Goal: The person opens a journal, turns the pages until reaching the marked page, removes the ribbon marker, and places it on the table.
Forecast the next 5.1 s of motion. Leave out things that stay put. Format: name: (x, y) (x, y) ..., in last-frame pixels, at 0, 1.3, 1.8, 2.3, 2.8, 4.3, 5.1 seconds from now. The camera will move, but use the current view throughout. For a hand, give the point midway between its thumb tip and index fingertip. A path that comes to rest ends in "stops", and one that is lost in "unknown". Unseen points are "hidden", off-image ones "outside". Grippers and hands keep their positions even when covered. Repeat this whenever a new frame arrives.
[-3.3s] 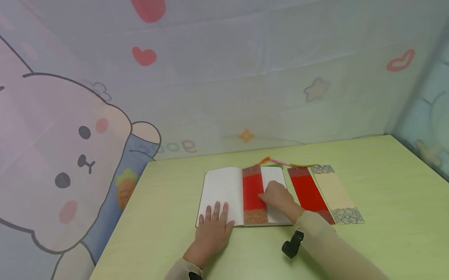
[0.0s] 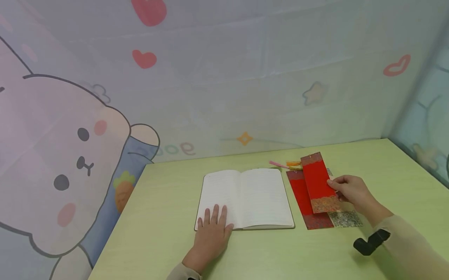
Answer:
red bookmark with orange tassel: (319, 182) (351, 186) (356, 189) stops
right hand: (321, 179) (355, 184) (360, 187) (362, 189) (356, 187) (307, 194) (286, 205)

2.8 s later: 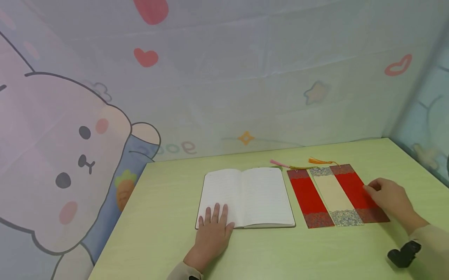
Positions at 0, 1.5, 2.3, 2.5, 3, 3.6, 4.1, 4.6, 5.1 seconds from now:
right hand: (357, 186) (308, 193) (287, 204) (283, 209) (282, 217) (281, 211) (276, 205) (271, 201) (265, 200)

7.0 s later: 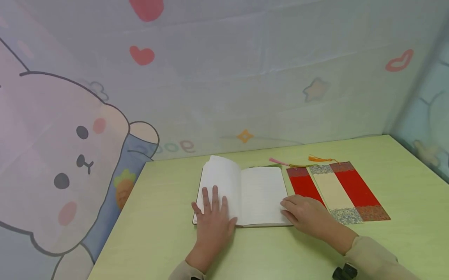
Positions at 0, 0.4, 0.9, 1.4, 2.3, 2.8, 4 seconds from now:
right hand: (276, 206) (278, 207) (282, 216) (282, 217) (282, 215) (279, 214) (270, 202)

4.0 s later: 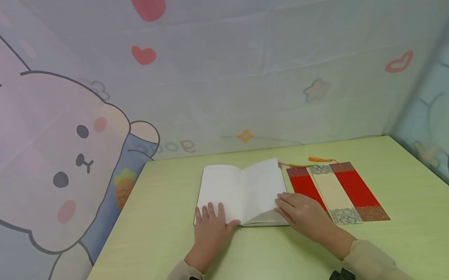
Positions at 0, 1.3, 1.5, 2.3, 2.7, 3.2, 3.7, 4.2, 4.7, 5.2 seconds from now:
left hand: (227, 208) (239, 196) (237, 195) (226, 195) (226, 198) (224, 203) (223, 205) stops
right hand: (270, 202) (260, 202) (261, 200) (265, 203) (273, 210) (277, 214) (279, 216) (278, 216) (277, 214) (273, 210)

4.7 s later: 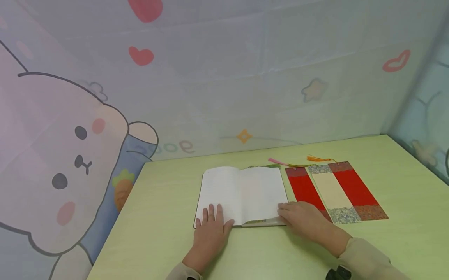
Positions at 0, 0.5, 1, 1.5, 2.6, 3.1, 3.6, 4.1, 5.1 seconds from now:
left hand: (224, 208) (224, 208) (224, 207) (225, 205) (244, 201) (238, 198) (228, 198) (227, 198) (226, 207)
right hand: (276, 214) (272, 210) (270, 206) (270, 204) (265, 200) (266, 199) (266, 201) stops

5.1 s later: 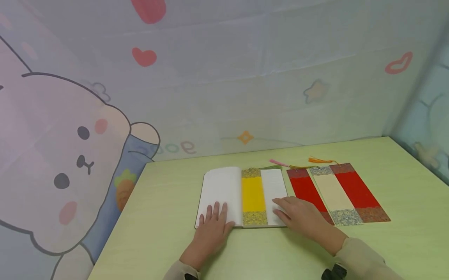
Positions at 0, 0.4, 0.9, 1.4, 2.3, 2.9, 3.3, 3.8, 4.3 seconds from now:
yellow bookmark with green tassel: (253, 196) (253, 196) (253, 196) (253, 196) (253, 196) (256, 195) (259, 193) (269, 189) (285, 186)
right hand: (269, 204) (268, 202) (263, 199) (262, 195) (259, 199) (262, 196) (264, 191) (274, 187) (291, 186)

